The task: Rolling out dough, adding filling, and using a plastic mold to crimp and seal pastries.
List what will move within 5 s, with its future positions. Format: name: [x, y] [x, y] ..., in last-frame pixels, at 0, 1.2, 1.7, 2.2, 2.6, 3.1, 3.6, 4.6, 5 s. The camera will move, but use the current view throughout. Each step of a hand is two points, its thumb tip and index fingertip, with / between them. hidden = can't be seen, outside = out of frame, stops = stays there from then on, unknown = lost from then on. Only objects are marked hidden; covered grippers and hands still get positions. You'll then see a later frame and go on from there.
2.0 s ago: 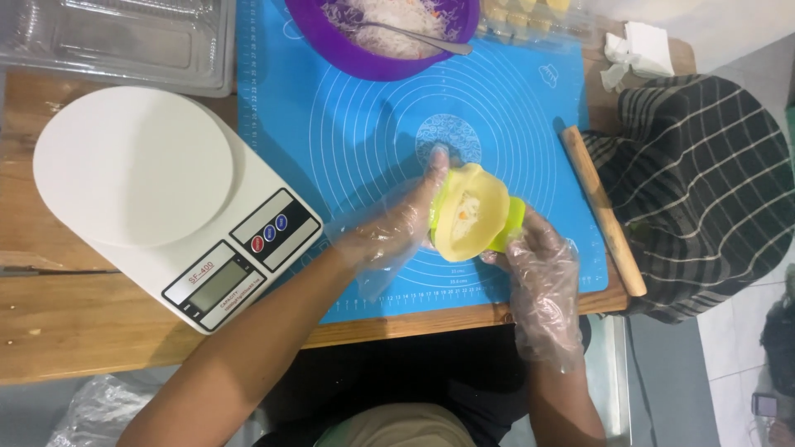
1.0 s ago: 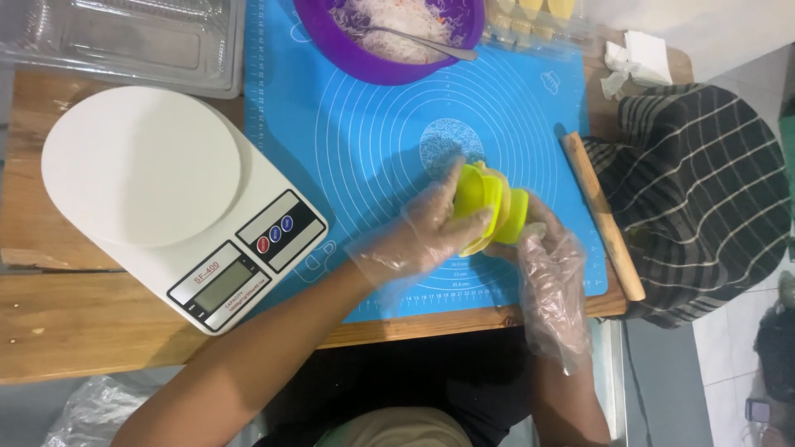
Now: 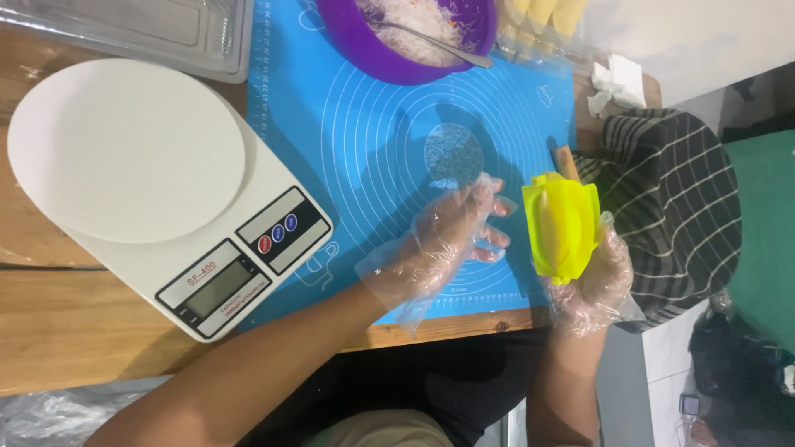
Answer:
lime green plastic pastry mold: [562, 227] [489, 229] [486, 220] [497, 220] [494, 224] [493, 223] [500, 229] [492, 228] [499, 229]
left hand: [485, 176]/[499, 185] [506, 240]/[482, 220] [498, 230]/[473, 210] [506, 253]/[482, 218] [492, 259]/[479, 219] [485, 249]/[475, 223] [499, 262]/[485, 227] [502, 246]/[479, 239] [512, 259]/[490, 234]
right hand: [606, 220]/[559, 168] [521, 185]/[485, 219] [514, 189]/[484, 211] [520, 183]/[489, 200] [534, 170]/[488, 216] [526, 181]/[484, 214] [550, 189]/[497, 209] [512, 221]/[509, 187] [543, 196]/[496, 210]

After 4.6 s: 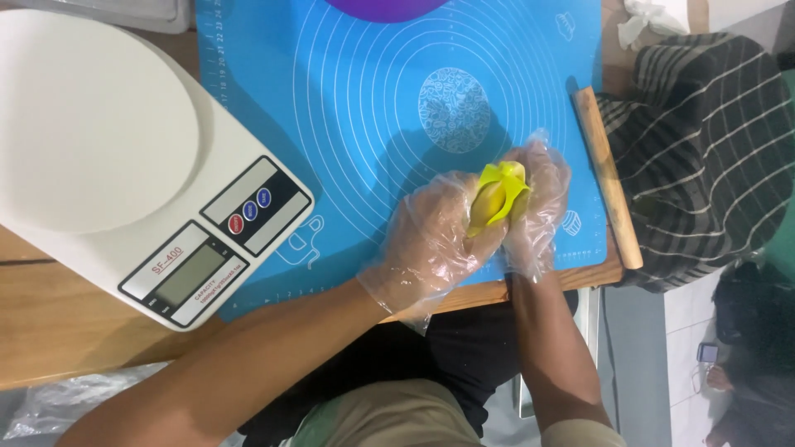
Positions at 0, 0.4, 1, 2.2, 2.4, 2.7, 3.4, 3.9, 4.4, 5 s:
lime green plastic pastry mold: [497, 195] [505, 195] [515, 210] [481, 193] [474, 168] [474, 157] [470, 142] [477, 140] [482, 148] [502, 177]
strip of excess dough: hidden hidden hidden [545, 187] [515, 229] [467, 239] [450, 243] [578, 199] [598, 209] [593, 218]
left hand: [508, 216]/[481, 208] [519, 231]/[494, 203] [521, 204]/[521, 188] [507, 144]/[500, 151] [476, 121]/[471, 136] [476, 105]/[459, 130] [495, 105]/[485, 108] [505, 160]/[485, 106] [499, 178]/[473, 121] [514, 213]/[497, 159]
right hand: [519, 187]/[517, 145] [558, 154]/[502, 172] [527, 158]/[536, 152] [551, 167]/[549, 180] [524, 205]/[523, 211] [472, 240]/[468, 234] [461, 247]/[450, 242] [578, 217]/[584, 218] [593, 218]/[603, 211] [607, 199]/[605, 163]

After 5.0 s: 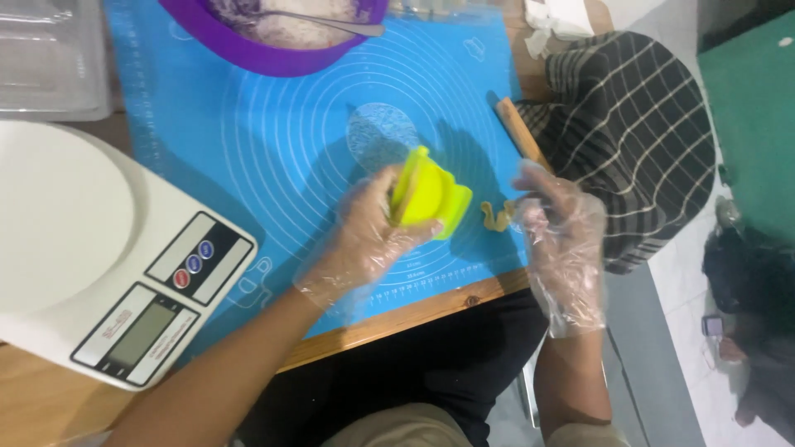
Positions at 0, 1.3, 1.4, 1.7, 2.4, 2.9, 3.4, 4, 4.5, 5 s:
lime green plastic pastry mold: [429, 195] [428, 180] [427, 184] [424, 182] [428, 182] [405, 185] [448, 209] [439, 206] [436, 210] [441, 204]
left hand: [444, 226]/[423, 180] [438, 195]/[414, 147] [442, 193]/[419, 149] [460, 214]/[413, 138] [420, 183]/[409, 159] [409, 192]/[413, 141] [461, 259]/[469, 184] [423, 233]/[439, 183] [376, 222]/[417, 172] [463, 260]/[459, 188]
right hand: [521, 199]/[519, 167] [483, 179]/[444, 167] [464, 189]/[445, 171] [425, 219]/[445, 174] [439, 191]/[460, 160] [459, 188]/[463, 166] [441, 192]/[443, 169] [455, 171]/[449, 172] [449, 180]/[433, 168] [450, 181]/[434, 163]

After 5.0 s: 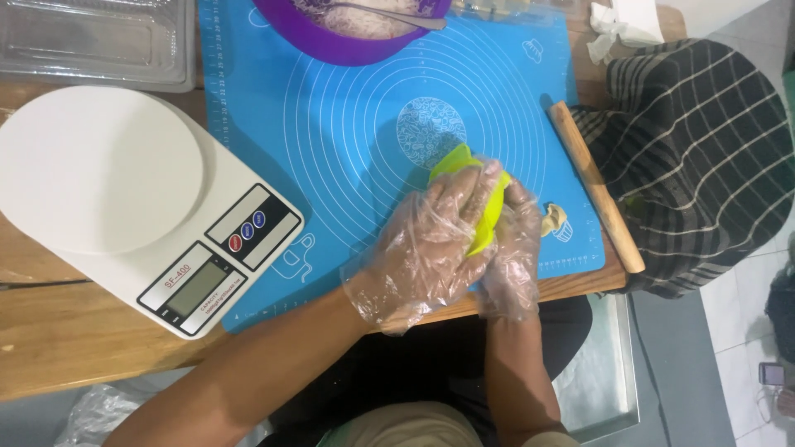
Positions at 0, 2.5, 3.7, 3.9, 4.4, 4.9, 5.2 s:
lime green plastic pastry mold: [478, 199] hidden hidden [383, 168] [404, 165] [444, 141] [415, 120]
filled dough pastry: hidden [587, 361] [559, 361] [558, 369] hidden hidden hidden
strip of excess dough: [551, 220] [551, 220] [551, 220] [551, 220] [551, 220] [551, 220] [520, 204]
right hand: [490, 176]/[474, 158] [619, 387]/[578, 362] [560, 357]/[567, 359] [564, 369]/[574, 372] [680, 407]/[687, 409] [543, 264]/[594, 239] [515, 233]/[533, 226]

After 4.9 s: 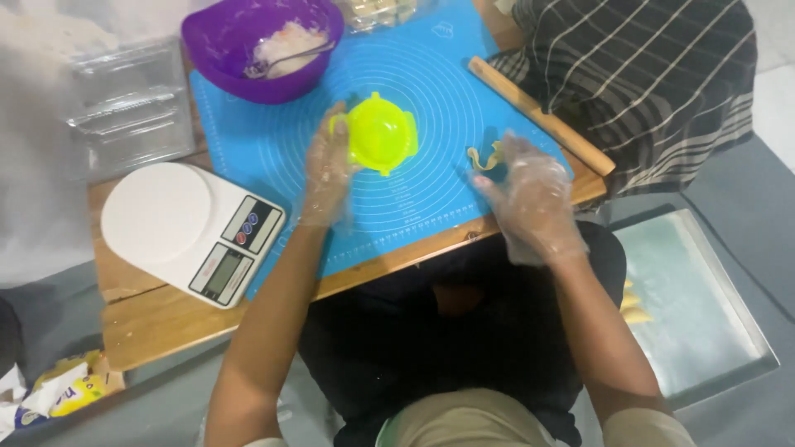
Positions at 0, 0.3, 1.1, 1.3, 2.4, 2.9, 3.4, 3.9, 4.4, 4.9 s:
lime green plastic pastry mold: [378, 134] [356, 130] [356, 130] [356, 130] [356, 130] [356, 130] [356, 130] [356, 130] [368, 127] [366, 127]
strip of excess dough: [486, 156] [457, 152] [535, 221] [534, 224] hidden hidden hidden hidden hidden hidden
black checkered cloth: [640, 87] [640, 87] [640, 87] [640, 87] outside outside outside [577, 14] [558, 17] [558, 17]
left hand: [343, 118]/[343, 97] [347, 131]/[326, 102] [486, 120]/[478, 125] [534, 91]/[542, 61] outside outside [535, 22]/[534, 29] [464, 118]/[459, 126] [375, 134]/[353, 99] [368, 140]/[349, 110]
right hand: [470, 180]/[505, 145] [454, 172]/[470, 162] [542, 222]/[529, 213] [540, 221]/[528, 217] [585, 22]/outside [627, 61]/[685, 2] [693, 78]/[680, 68] [573, 174]/[571, 159] [494, 132]/[489, 125] [487, 88]/[489, 82]

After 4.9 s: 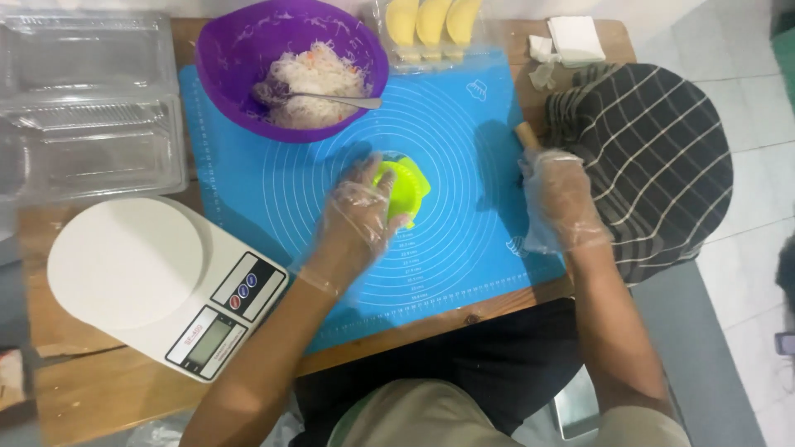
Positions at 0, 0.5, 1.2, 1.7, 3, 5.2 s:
lime green plastic pastry mold: [401, 190] [397, 194] [389, 188] [387, 186] [366, 179] [390, 153]
crumpled white tissue: [542, 61] [542, 57] [475, 128] [473, 290] [432, 280] [337, 323]
left hand: [406, 221]/[392, 175] [402, 219]/[378, 174] [397, 222]/[369, 163] [395, 212]/[367, 153] [387, 210]/[340, 138] [410, 203]/[332, 118]
right hand: [529, 169]/[534, 164] [542, 65]/[561, 50] [482, 104]/[475, 131] [514, 205]/[511, 204] [429, 293]/[423, 306] [360, 312]/[371, 326]

